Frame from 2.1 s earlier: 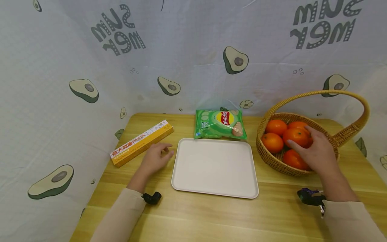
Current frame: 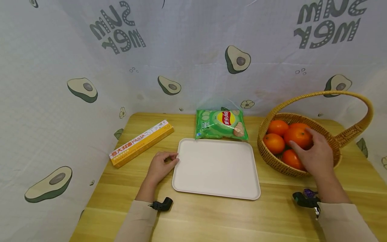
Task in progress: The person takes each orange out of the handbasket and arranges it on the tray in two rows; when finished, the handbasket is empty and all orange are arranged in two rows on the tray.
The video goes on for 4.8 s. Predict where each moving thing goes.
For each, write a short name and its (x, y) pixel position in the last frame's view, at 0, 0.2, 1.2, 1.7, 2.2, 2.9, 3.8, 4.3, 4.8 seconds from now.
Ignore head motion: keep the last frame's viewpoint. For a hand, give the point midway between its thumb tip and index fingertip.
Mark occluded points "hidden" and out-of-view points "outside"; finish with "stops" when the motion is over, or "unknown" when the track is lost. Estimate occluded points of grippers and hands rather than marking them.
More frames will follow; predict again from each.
orange: (298, 137) (299, 136) (288, 139) (263, 142) (236, 145) (205, 149) (187, 144) stops
right hand: (308, 134) (309, 134) (300, 139) (273, 143) (245, 145) (210, 149) (192, 143) stops

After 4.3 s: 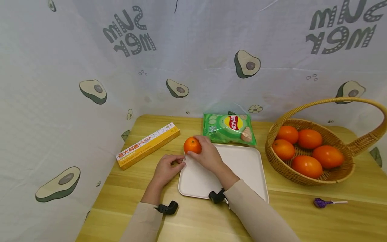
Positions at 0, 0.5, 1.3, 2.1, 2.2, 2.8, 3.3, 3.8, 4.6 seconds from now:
right hand: (198, 145) (197, 145) (211, 148) (244, 147) (250, 146) (282, 141) (294, 143) (293, 146) (290, 148)

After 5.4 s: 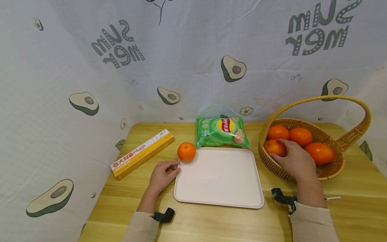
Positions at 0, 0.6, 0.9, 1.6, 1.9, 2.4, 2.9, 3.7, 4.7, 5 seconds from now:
orange: (275, 149) (277, 146) (280, 143) (292, 132) (288, 131) (257, 135) (237, 141) (221, 151) (215, 153) (216, 153)
right hand: (283, 149) (285, 145) (290, 141) (307, 132) (302, 133) (271, 138) (249, 142) (231, 150) (227, 153) (227, 153)

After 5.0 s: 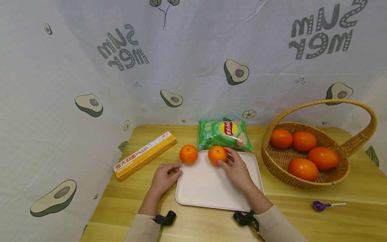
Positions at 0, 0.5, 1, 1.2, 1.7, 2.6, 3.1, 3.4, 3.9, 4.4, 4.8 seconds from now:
right hand: (229, 156) (229, 155) (230, 155) (231, 153) (241, 147) (291, 148) (309, 151) (304, 157) (304, 165) (307, 168) (306, 169)

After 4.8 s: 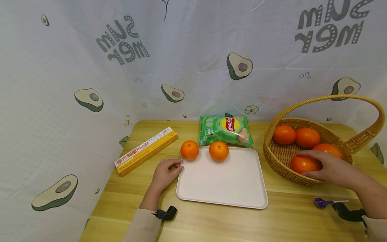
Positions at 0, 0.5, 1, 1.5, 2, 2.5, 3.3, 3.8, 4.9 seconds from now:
orange: (305, 165) (304, 161) (299, 154) (294, 152) (286, 149) (275, 149) (259, 150) (250, 151) (246, 155)
right hand: (309, 167) (308, 163) (305, 156) (302, 153) (293, 149) (281, 149) (264, 147) (255, 150) (249, 153)

